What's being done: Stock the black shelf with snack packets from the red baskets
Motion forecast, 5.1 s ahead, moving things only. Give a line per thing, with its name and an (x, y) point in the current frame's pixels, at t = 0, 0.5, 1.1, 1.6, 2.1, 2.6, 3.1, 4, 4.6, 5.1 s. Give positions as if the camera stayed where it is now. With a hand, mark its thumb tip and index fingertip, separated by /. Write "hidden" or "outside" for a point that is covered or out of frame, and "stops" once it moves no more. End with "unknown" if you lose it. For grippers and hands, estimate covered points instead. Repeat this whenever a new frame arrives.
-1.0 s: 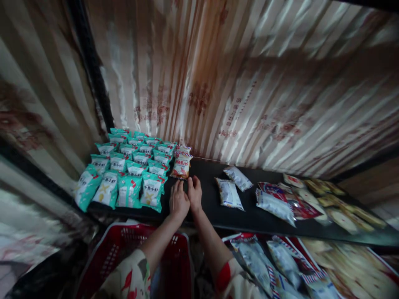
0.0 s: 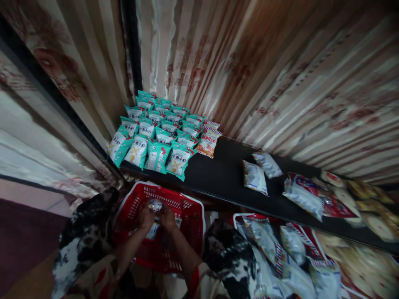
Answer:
white snack packet with striped edges: (155, 211) (160, 215) (177, 222) (179, 229) (194, 226) (215, 190) (215, 158) (210, 149) stops
right hand: (155, 211)/(158, 203) (165, 219)/(169, 221) (181, 234)/(182, 225) (191, 243)/(187, 222) (202, 247)/(200, 222) (220, 204)/(215, 199) (215, 166)/(214, 166) (218, 150)/(220, 147) (229, 146)/(222, 144) (232, 140)/(221, 138)

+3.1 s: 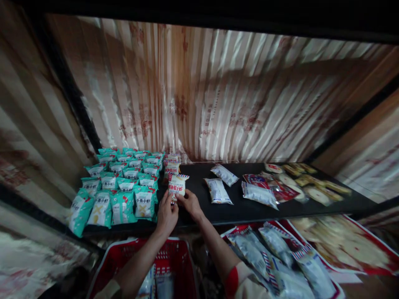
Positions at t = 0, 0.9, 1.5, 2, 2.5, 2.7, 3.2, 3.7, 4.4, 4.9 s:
white snack packet with striped edges: (177, 187) (172, 180) (170, 182) stops
white snack packet with striped edges: (147, 280) (147, 280) (147, 280) (147, 280) (147, 280) (147, 280) (135, 292) (135, 289) (145, 289) outside
left hand: (174, 205)/(173, 193) (171, 201)/(169, 186) (170, 200)/(169, 185) (170, 198)/(169, 184) (173, 219)/(175, 205) (167, 260)/(174, 241) (134, 293)/(131, 283) (127, 296)/(130, 290) (121, 293)/(131, 290) (140, 278)/(150, 281)
right hand: (177, 194)/(178, 194) (176, 179)/(180, 175) (184, 172)/(182, 171) (185, 167)/(180, 166) (188, 195)/(183, 191) (175, 231)/(171, 227) unknown

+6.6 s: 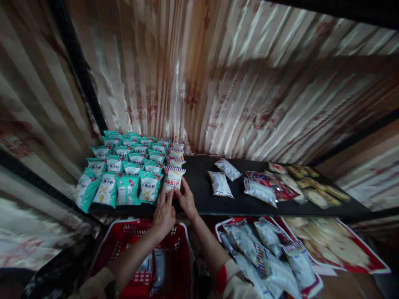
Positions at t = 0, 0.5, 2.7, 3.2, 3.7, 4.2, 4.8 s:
white snack packet with striped edges: (143, 262) (143, 262) (136, 258) (130, 274) outside (161, 267) (179, 216)
left hand: (170, 207)/(172, 190) (170, 207)/(171, 189) (135, 247)/(142, 252) (138, 257)/(140, 256) (139, 264)/(144, 259) (158, 253)/(159, 235) (168, 221)/(167, 205)
right hand: (175, 188)/(181, 176) (175, 187)/(180, 177) (138, 260)/(139, 250) (145, 259)/(142, 247) (147, 286)/(144, 260) (167, 253)/(167, 239) (177, 219)/(179, 209)

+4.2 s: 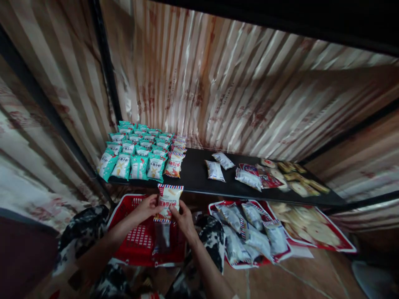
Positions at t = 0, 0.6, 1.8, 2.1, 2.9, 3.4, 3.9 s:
white snack packet with striped edges: (168, 203) (181, 180) (177, 170) (178, 169) (175, 167) stops
left hand: (164, 208)/(164, 199) (171, 190)/(171, 180) (170, 190)/(171, 175) (171, 188)/(171, 174) (169, 189)/(173, 174) stops
right hand: (170, 206)/(170, 201) (179, 188)/(180, 183) (177, 177)/(179, 172) (177, 177)/(180, 170) (174, 174)/(179, 167) (175, 172)/(178, 165) (192, 159)/(184, 155)

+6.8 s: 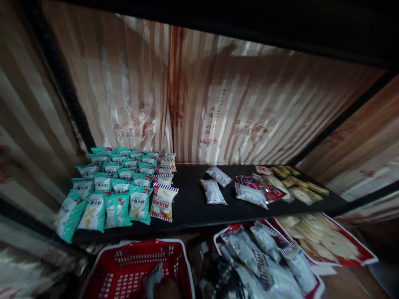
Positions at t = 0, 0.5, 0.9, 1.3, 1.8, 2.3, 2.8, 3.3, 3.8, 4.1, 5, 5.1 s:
white snack packet with striped edges: (153, 280) (152, 286) outside outside (202, 226) (206, 211) (198, 175) (186, 166) (183, 167) (190, 166) (184, 166) (184, 166)
right hand: (159, 288)/(154, 289) (157, 280)/(154, 282) outside/(148, 287) outside/(155, 289) (208, 239)/(200, 234) (214, 219)/(208, 221) (203, 184)/(202, 181) (189, 173)/(189, 167) (186, 172)/(185, 167) (193, 170)/(194, 166) (194, 171)/(194, 164) (203, 173)/(202, 166)

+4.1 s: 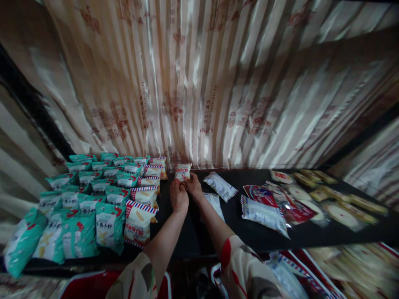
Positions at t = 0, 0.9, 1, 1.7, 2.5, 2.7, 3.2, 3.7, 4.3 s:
white snack packet with striped edges: (214, 206) (214, 206) (214, 206) (204, 213) (193, 239) (189, 249) (201, 243) (187, 199) (174, 180)
left hand: (180, 187)/(178, 181) (180, 192)/(180, 186) (184, 196)/(184, 189) (209, 244)/(198, 215) (186, 270)/(182, 236) (183, 275)/(185, 260) (191, 249)/(183, 227) (189, 232)/(187, 213) (174, 207)/(172, 193)
right hand: (185, 180)/(187, 174) (186, 181)/(186, 172) (195, 184)/(195, 175) (216, 224)/(216, 212) (214, 261)/(209, 234) (210, 286)/(207, 243) (214, 275)/(211, 258) (191, 210)/(192, 205) (178, 189)/(181, 184)

